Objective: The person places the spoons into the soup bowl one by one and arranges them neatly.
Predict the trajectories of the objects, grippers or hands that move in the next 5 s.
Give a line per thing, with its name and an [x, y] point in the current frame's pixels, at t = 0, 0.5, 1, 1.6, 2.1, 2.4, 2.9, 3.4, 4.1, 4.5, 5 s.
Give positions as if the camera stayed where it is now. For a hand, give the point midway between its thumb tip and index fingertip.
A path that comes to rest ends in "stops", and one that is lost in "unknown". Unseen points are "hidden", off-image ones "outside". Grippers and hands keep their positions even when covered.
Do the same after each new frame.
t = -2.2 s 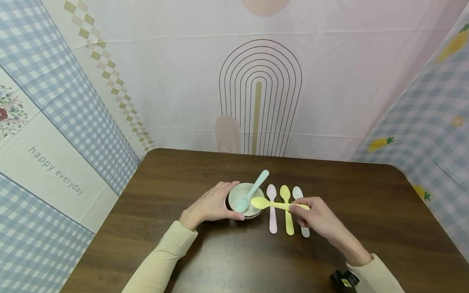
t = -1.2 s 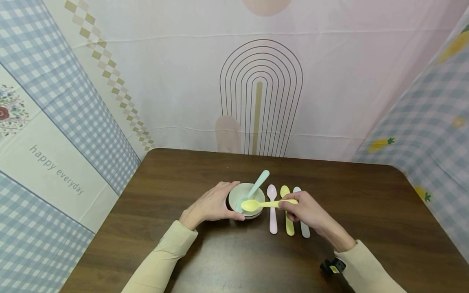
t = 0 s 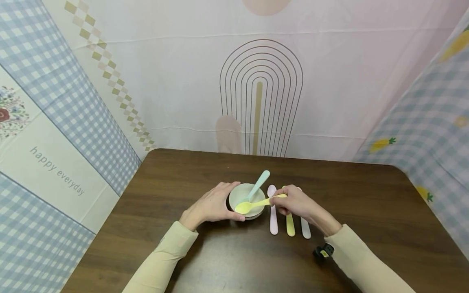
yellow plastic spoon: [261, 203] [260, 199] [258, 198] [258, 196] stops
right hand: [272, 204] [271, 200] [269, 199] [269, 197] [268, 195] [266, 193] [267, 195] [273, 198] [290, 206] [296, 208] [303, 212]

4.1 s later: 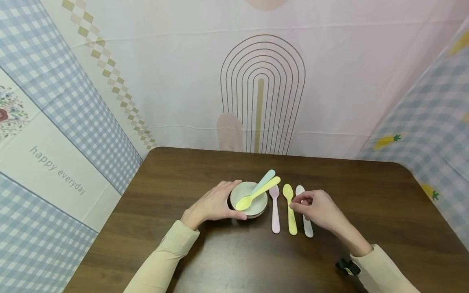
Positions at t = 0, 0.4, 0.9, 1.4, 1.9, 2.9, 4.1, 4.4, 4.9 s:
right hand: [293, 205] [299, 207] [306, 211] [306, 212] [307, 213] [309, 217] [308, 222] stops

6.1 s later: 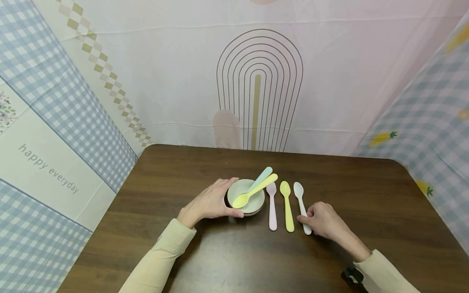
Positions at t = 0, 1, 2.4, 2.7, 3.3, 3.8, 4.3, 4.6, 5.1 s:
white plastic spoon: [303, 208] [304, 206] [306, 201] [308, 199] [309, 194] [310, 193] [308, 191] stops
right hand: [305, 222] [305, 219] [308, 215] [310, 213] [312, 208] [312, 206] [311, 204] stops

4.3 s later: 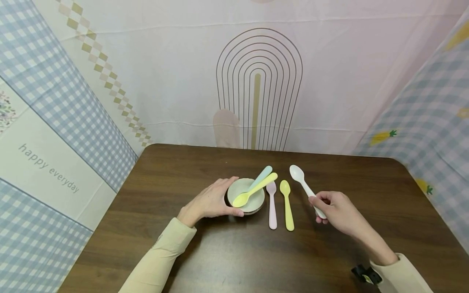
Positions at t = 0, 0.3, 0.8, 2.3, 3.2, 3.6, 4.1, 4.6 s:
white plastic spoon: [308, 190] [307, 190] [306, 189] [291, 196] [274, 196] [268, 198] [263, 197] [259, 197]
right hand: [310, 203] [311, 203] [309, 201] [300, 203] [285, 201] [279, 202] [272, 200] [269, 198]

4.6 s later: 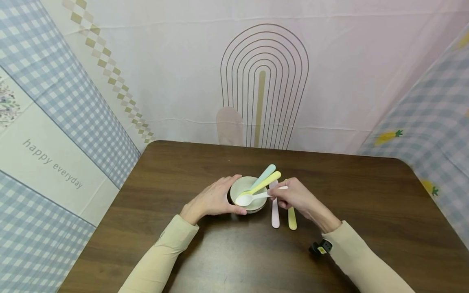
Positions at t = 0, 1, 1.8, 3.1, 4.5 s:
right hand: [272, 197] [270, 193] [271, 188] [286, 199] [291, 213]

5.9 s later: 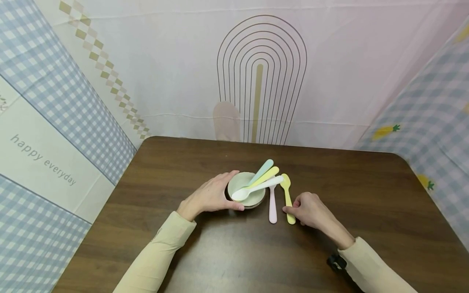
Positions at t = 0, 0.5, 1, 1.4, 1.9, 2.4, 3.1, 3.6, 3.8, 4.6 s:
yellow plastic spoon: [288, 199] [288, 199] [289, 199] [291, 198] [291, 197] [292, 197] [294, 195] [298, 192] [299, 191] [303, 185]
right hand: [290, 214] [290, 214] [291, 214] [292, 212] [292, 211] [293, 211] [295, 208] [298, 204] [300, 203] [304, 196]

